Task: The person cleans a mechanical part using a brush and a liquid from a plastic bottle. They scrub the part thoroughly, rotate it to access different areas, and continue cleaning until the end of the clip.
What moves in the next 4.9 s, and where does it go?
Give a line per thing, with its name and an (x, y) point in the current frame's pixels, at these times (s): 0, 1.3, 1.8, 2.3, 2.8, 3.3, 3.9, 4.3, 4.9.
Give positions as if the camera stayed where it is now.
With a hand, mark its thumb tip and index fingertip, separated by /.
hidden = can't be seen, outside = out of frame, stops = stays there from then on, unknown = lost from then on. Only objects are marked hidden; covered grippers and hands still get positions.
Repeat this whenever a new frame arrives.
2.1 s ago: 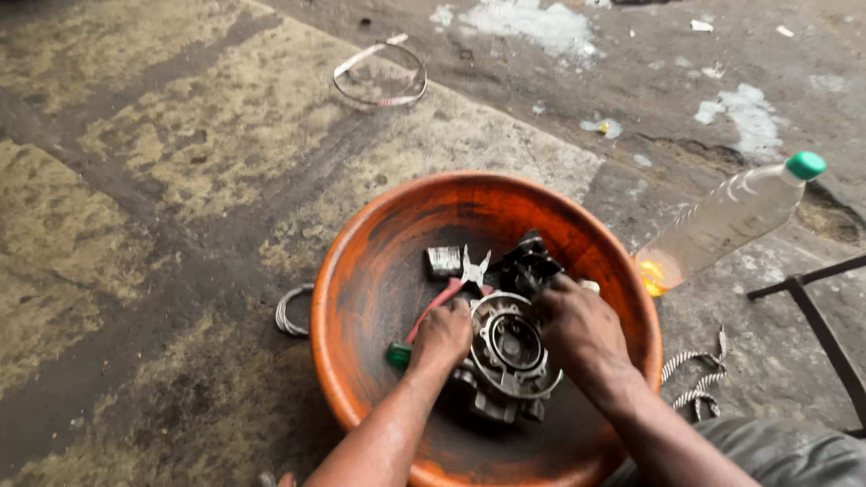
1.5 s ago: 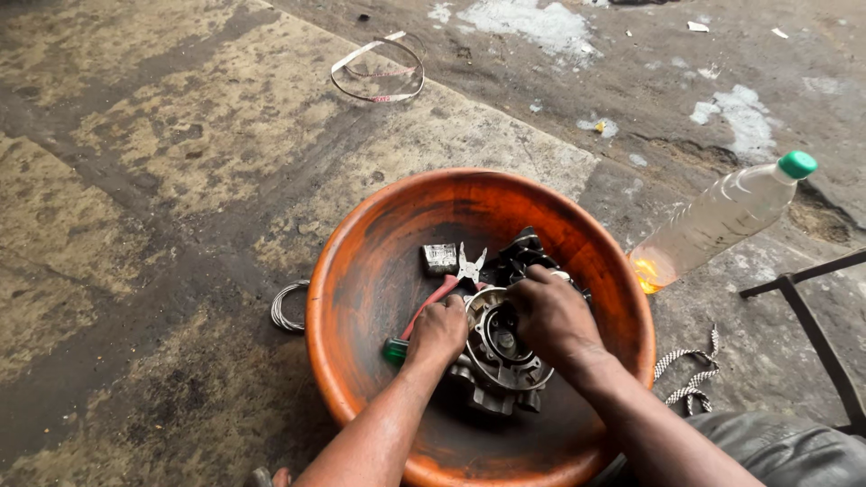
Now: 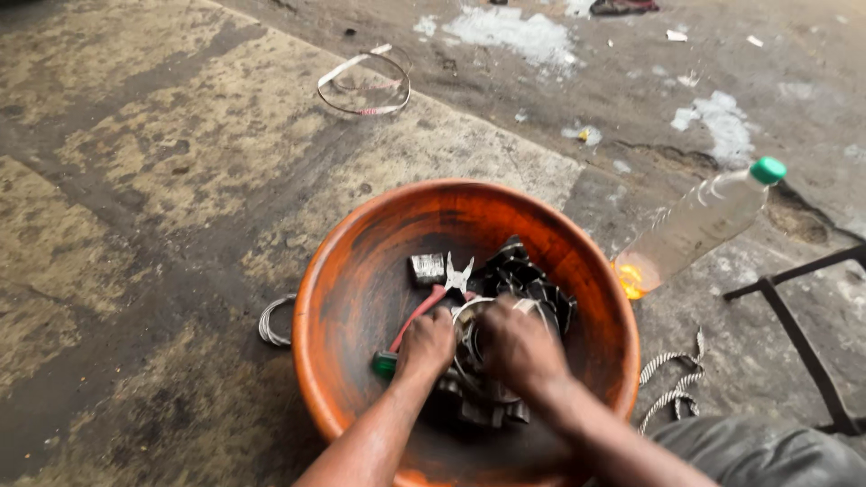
round metal engine housing: (484, 361) (499, 354) (502, 353) (500, 350) (504, 345) (499, 349) (503, 347) (495, 361) (499, 347)
small thin scrubbing tool: (521, 307) (474, 313) (474, 311) (481, 303) (491, 291) (479, 304) (494, 295) (472, 314) hidden
left hand: (445, 320)/(441, 319) (451, 295)/(454, 335) (451, 297)/(454, 332) (453, 305)/(446, 319) (454, 301)/(456, 337) (450, 294)/(454, 336) (453, 302)/(456, 340) (455, 298)/(453, 333) (458, 312)/(446, 311)
right hand: (488, 331)/(481, 311) (482, 315)/(478, 307) (483, 316)/(484, 311) (492, 298)/(490, 294) (498, 292)/(497, 288) (489, 309)/(488, 302) (502, 292)/(502, 285) (481, 320)/(478, 303) (489, 295)/(495, 288)

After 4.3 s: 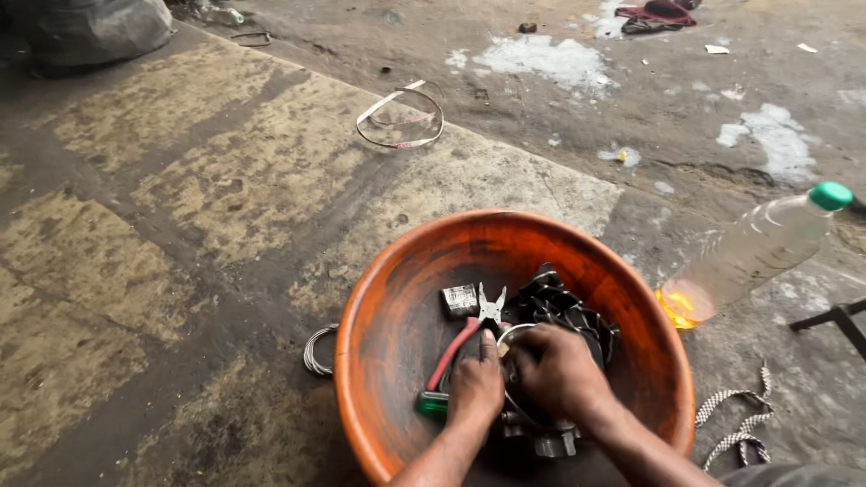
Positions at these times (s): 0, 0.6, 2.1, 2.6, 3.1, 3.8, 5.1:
round metal engine housing: (533, 394) (536, 379) (520, 363) (498, 276) (490, 265) (491, 275) (474, 321)
black checked rag: (560, 306) (560, 306) (561, 294) (555, 353) (563, 261) (576, 302) (556, 324)
left hand: (488, 328)/(488, 363) (492, 342)/(480, 340) (511, 310)/(498, 315) (527, 293)/(484, 299) (529, 284)/(482, 293) (507, 281)/(464, 290) (472, 308)/(461, 310)
right hand: (515, 353)/(512, 335) (523, 325)/(529, 318) (580, 292)/(581, 293) (545, 338)/(557, 344) (513, 361)/(504, 331) (488, 369)/(483, 329) (547, 405)/(538, 402)

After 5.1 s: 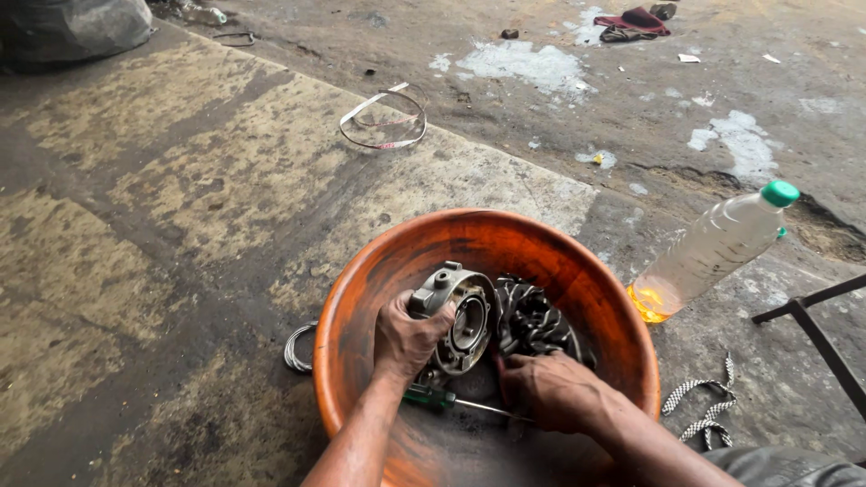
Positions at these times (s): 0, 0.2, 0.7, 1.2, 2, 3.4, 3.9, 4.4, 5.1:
round metal engine housing: (453, 319) (450, 317) (444, 294) (451, 315) (449, 318) (454, 317) stops
small thin scrubbing tool: hidden (577, 341) (530, 340) (481, 340) hidden hidden hidden (493, 353) (481, 363)
left hand: (450, 306)/(440, 308) (449, 300)/(438, 303) (451, 289)/(434, 291) (454, 306)/(441, 306) (460, 310)/(449, 309) (462, 308)/(450, 307) (461, 304)/(448, 303) (440, 305)/(435, 305) (448, 303)/(440, 308)
right hand: (525, 401)/(516, 398) (532, 382)/(539, 381) (516, 357)/(509, 346) (496, 351)/(481, 339) (499, 353)/(495, 352) (493, 363)/(483, 354) (496, 365)/(485, 349) (494, 350)/(504, 348) (489, 363)/(499, 369)

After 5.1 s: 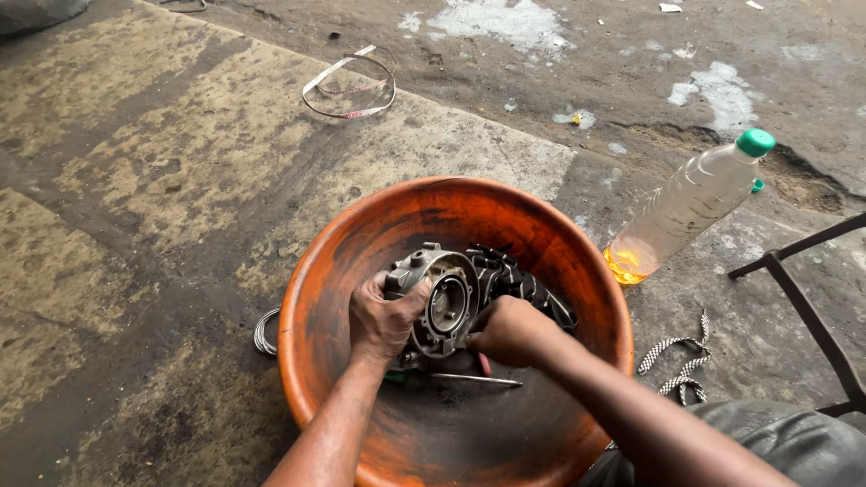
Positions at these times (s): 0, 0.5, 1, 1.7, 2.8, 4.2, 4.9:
right hand: (472, 340)/(482, 345) (475, 340)/(481, 350) (478, 336)/(483, 333) (472, 349)/(468, 349) (461, 338)/(468, 352) (476, 354)/(471, 355) (474, 360)/(473, 358)

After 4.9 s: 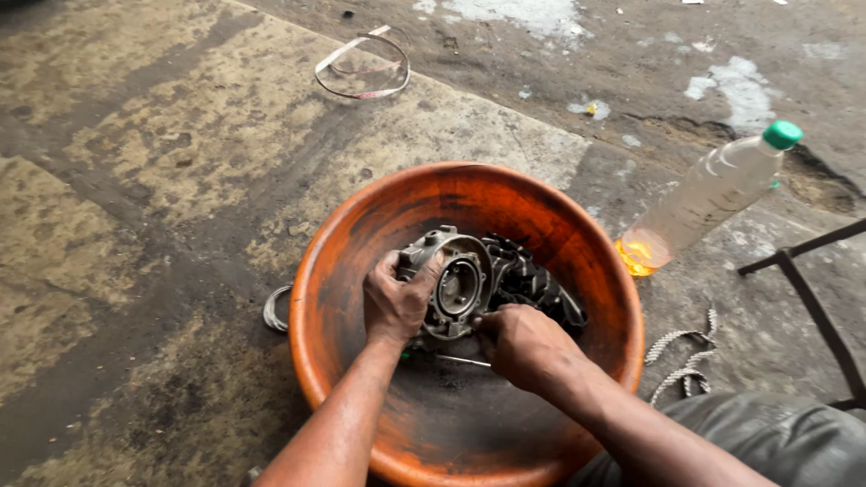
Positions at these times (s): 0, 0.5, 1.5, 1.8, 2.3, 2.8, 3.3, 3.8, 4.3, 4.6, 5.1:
round metal engine housing: (449, 283) (448, 283) (449, 279) (446, 281) (434, 304) (445, 306) stops
left hand: (441, 255)/(426, 263) (441, 254)/(429, 265) (438, 251)/(424, 264) (434, 250)/(424, 261) (420, 254)/(414, 277) (443, 251)/(420, 269) (439, 252)/(420, 284) (436, 252)/(414, 277) (431, 257)/(416, 279) (423, 260)/(413, 292) (424, 256)/(411, 291)
right hand: (484, 344)/(482, 342) (484, 341)/(483, 346) (485, 331)/(475, 326) (479, 339)/(468, 324) (512, 300)/(515, 287) (501, 331)/(490, 333) (494, 302)/(493, 305) (491, 332)/(485, 325) (493, 308)/(493, 313) (522, 306)/(516, 285) (495, 325)/(489, 313)

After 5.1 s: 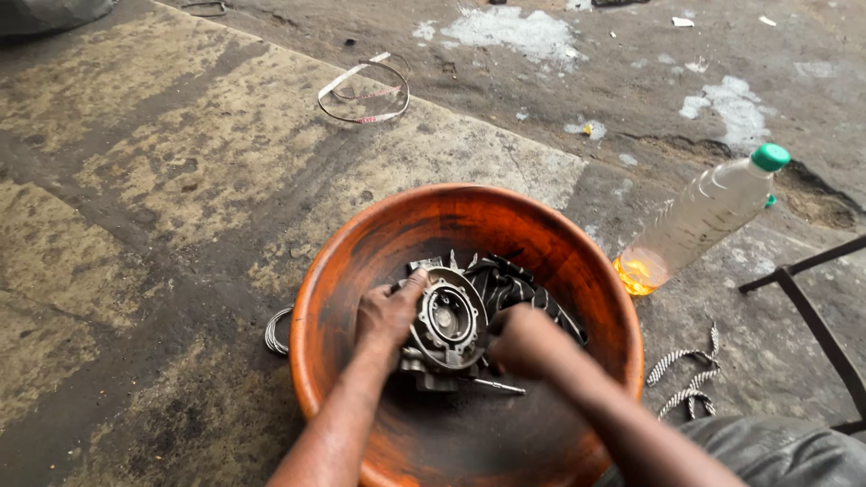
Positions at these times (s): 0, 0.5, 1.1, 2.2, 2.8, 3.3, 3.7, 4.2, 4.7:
small thin scrubbing tool: hidden (468, 300) (474, 296) (474, 301) (493, 314) (482, 319) (485, 331) (488, 345) (486, 341)
left hand: (422, 277)/(410, 312) (432, 285)/(417, 282) (437, 289)/(422, 279) (437, 291)/(422, 281) (442, 351)/(391, 316) (423, 294)/(406, 281) (436, 298)/(420, 282) (428, 298)/(414, 287) (434, 294)/(420, 281)
right hand: (493, 346)/(487, 333) (490, 321)/(476, 304) (495, 321)/(487, 317) (493, 321)/(479, 305) (507, 332)/(493, 318) (489, 327)/(485, 313) (490, 349)/(485, 349) stops

